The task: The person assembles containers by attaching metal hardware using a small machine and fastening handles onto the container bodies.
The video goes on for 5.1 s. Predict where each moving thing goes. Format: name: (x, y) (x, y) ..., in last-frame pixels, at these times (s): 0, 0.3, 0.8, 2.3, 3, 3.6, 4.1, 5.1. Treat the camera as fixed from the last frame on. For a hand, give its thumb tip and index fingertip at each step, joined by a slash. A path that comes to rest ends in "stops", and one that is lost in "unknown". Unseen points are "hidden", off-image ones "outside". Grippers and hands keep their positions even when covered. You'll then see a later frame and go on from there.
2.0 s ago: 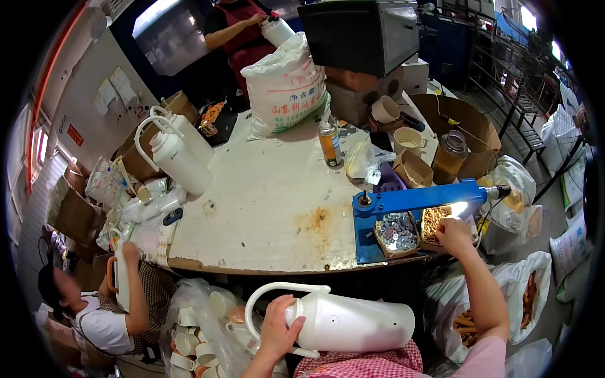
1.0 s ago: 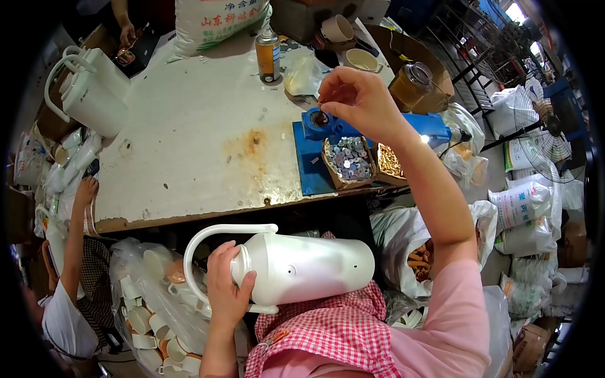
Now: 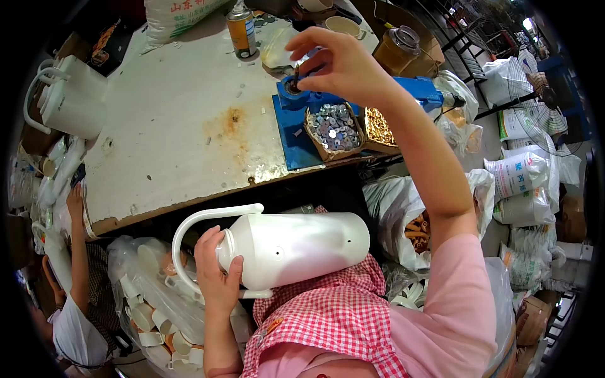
white plastic thermos shell: (295, 249) (294, 250) (291, 249) (214, 127) (332, 90) (339, 93) (348, 94) (336, 87)
left hand: (242, 257)/(222, 234) (232, 258)/(222, 234) (230, 255)/(219, 232) (101, 182)/(109, 172) (227, 81)/(239, 75) (237, 85)/(241, 79) (308, 72)/(300, 52) (301, 64)/(293, 47)
right hand: (303, 83)/(299, 69) (333, 137)/(333, 134) (334, 129)/(334, 123) (287, 103)/(286, 82) (412, 102)/(410, 85) (409, 95)/(405, 83) (443, 216)/(444, 215) (455, 216)/(457, 220)

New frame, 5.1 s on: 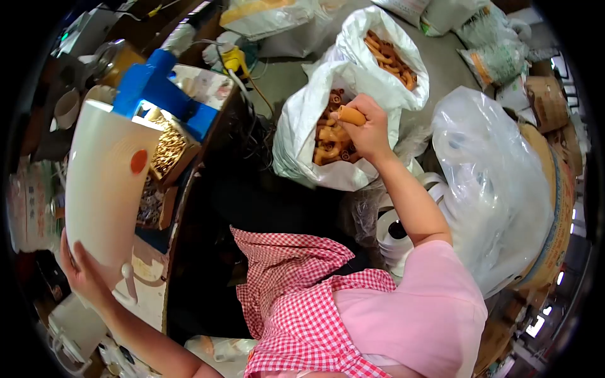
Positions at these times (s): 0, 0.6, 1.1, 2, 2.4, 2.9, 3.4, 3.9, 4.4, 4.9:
white plastic thermos shell: (106, 189) (96, 257) (99, 263) (99, 264) (95, 266) (97, 266) (92, 238) (82, 233) (111, 325) (151, 332)
orange plastic handle: (350, 116) (61, 274) (70, 263) (67, 270) (63, 265) (66, 257) (54, 215) (41, 213) (76, 327) (125, 345)
left hand: (74, 242)/(65, 230) (85, 260)/(66, 253) (87, 262)/(70, 253) (87, 263)/(73, 252) (88, 263)/(70, 253) (89, 259)/(74, 256) (88, 258)/(66, 249) (45, 231)/(50, 230) (91, 345)/(93, 346) (140, 360)/(142, 360)
right hand: (336, 116)/(346, 115) (65, 285)/(58, 270) (61, 261)/(65, 251) (69, 272)/(60, 258) (70, 272)/(60, 256) (70, 268)/(61, 246) (69, 114)/(77, 83) (144, 86)/(146, 97) (172, 147)/(173, 141) (169, 148)/(167, 145)

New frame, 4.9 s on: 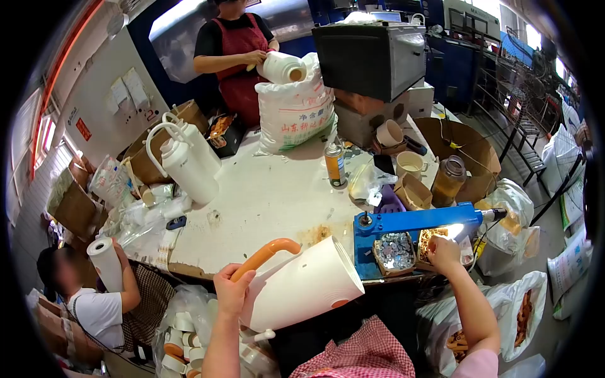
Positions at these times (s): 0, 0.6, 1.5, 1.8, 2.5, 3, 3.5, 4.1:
orange plastic handle: (265, 254) (276, 260) (269, 264) (266, 262) (270, 262) stops
small silver washer: hidden hidden hidden hidden hidden hidden (393, 250) (367, 206)
left hand: (252, 271)/(249, 272) (267, 276)/(261, 272) (259, 280)/(251, 276) (253, 278)/(246, 273) (255, 281)/(248, 276) stops
right hand: (431, 251)/(431, 249) (426, 249)/(428, 246) (366, 202)/(365, 204) (366, 203)/(365, 207) (387, 242)/(388, 238) (390, 255)/(388, 252) (395, 255)/(396, 251) (375, 209)/(375, 205)

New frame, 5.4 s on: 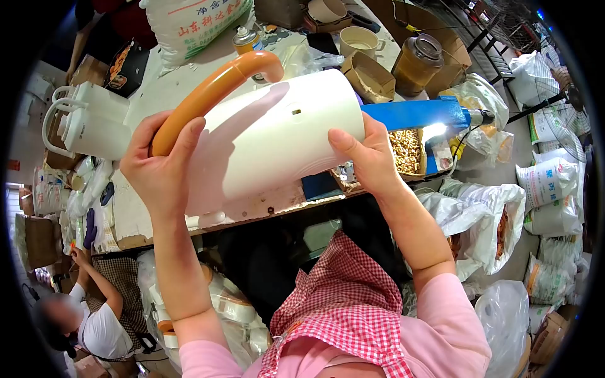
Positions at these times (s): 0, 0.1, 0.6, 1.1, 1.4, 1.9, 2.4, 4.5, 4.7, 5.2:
white plastic thermos shell: (267, 142) (267, 139) (290, 176) (321, 169) (323, 162) (320, 160) (319, 158) (267, 351) (239, 364) (257, 371)
orange plastic handle: (214, 90) (216, 87) (252, 74) (224, 90) (215, 88) (211, 90) (219, 95) (296, 284) (287, 312) (294, 324)
left hand: (198, 119)/(179, 114) (197, 115)/(180, 111) (262, 77)/(242, 76) (291, 98)/(276, 95) (284, 96)/(273, 99) (288, 103)/(275, 106) (292, 106)/(275, 101) (288, 316)/(277, 296) (287, 328)/(279, 314) (293, 335)/(285, 311)
right hand: (332, 129)/(321, 116) (332, 127)/(321, 114) (333, 120)/(321, 110) (336, 121)/(325, 105) (338, 122)/(327, 109) (337, 123)/(325, 111) (337, 121)/(326, 106) (455, 257)/(467, 243) (465, 225)/(480, 206) (417, 255)/(417, 216)

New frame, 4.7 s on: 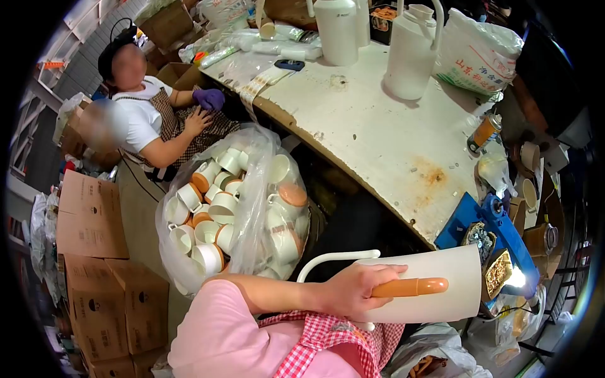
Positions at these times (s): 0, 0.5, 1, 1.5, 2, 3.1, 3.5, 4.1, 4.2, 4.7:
white plastic thermos shell: (416, 285) (413, 302) (409, 299) (404, 302) (327, 110) (204, 77) stops
white plastic thermos shell: (337, 30) (337, 30) (337, 30) (337, 30) (337, 30) (335, 32) (335, 30) (329, 40) (317, 45) (332, 273)
orange plastic handle: (405, 287) (396, 300) (375, 303) (382, 317) (343, 122) (217, 67) (188, 60) hidden hidden hidden
white round base cap: hidden (490, 302) (469, 303) (471, 308) (391, 153) (303, 99) hidden hidden hidden hidden
left hand: (389, 298)/(399, 283) (375, 308)/(395, 286) (386, 309)/(402, 302) (365, 312)/(385, 306) (302, 102)/(305, 98) outside outside outside outside (162, 300)/(233, 290)
right hand: (470, 354)/(485, 354) (475, 327)/(489, 307) (469, 320)/(486, 300) (494, 303)/(485, 290) (480, 288)/(466, 276) (383, 277)/(381, 272) (384, 280)/(382, 276) (371, 265)/(371, 258) (371, 259)/(370, 249) (418, 299)/(406, 291)

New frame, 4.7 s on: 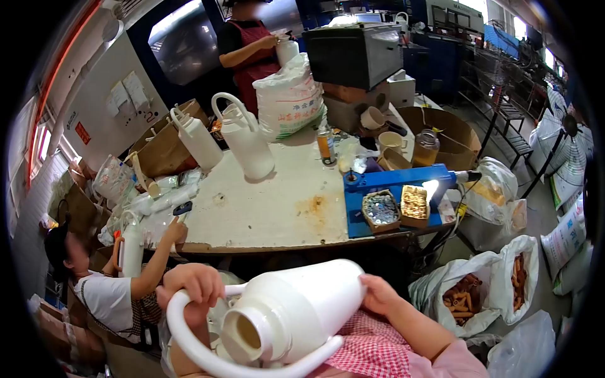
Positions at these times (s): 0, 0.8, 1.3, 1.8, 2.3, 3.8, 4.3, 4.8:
white plastic thermos shell: (295, 310) (328, 305) (339, 309) stops
left hand: (165, 296)/(198, 304) (273, 292)/(268, 281) (278, 283)/(277, 276) (280, 283)/(277, 275) stops
right hand: (362, 273)/(351, 277) (401, 208)/(402, 207) (409, 201)/(411, 200) (409, 200)/(411, 199) (411, 198)/(414, 198) (350, 165)/(349, 164) (349, 166)/(348, 166) (368, 203)/(368, 202)

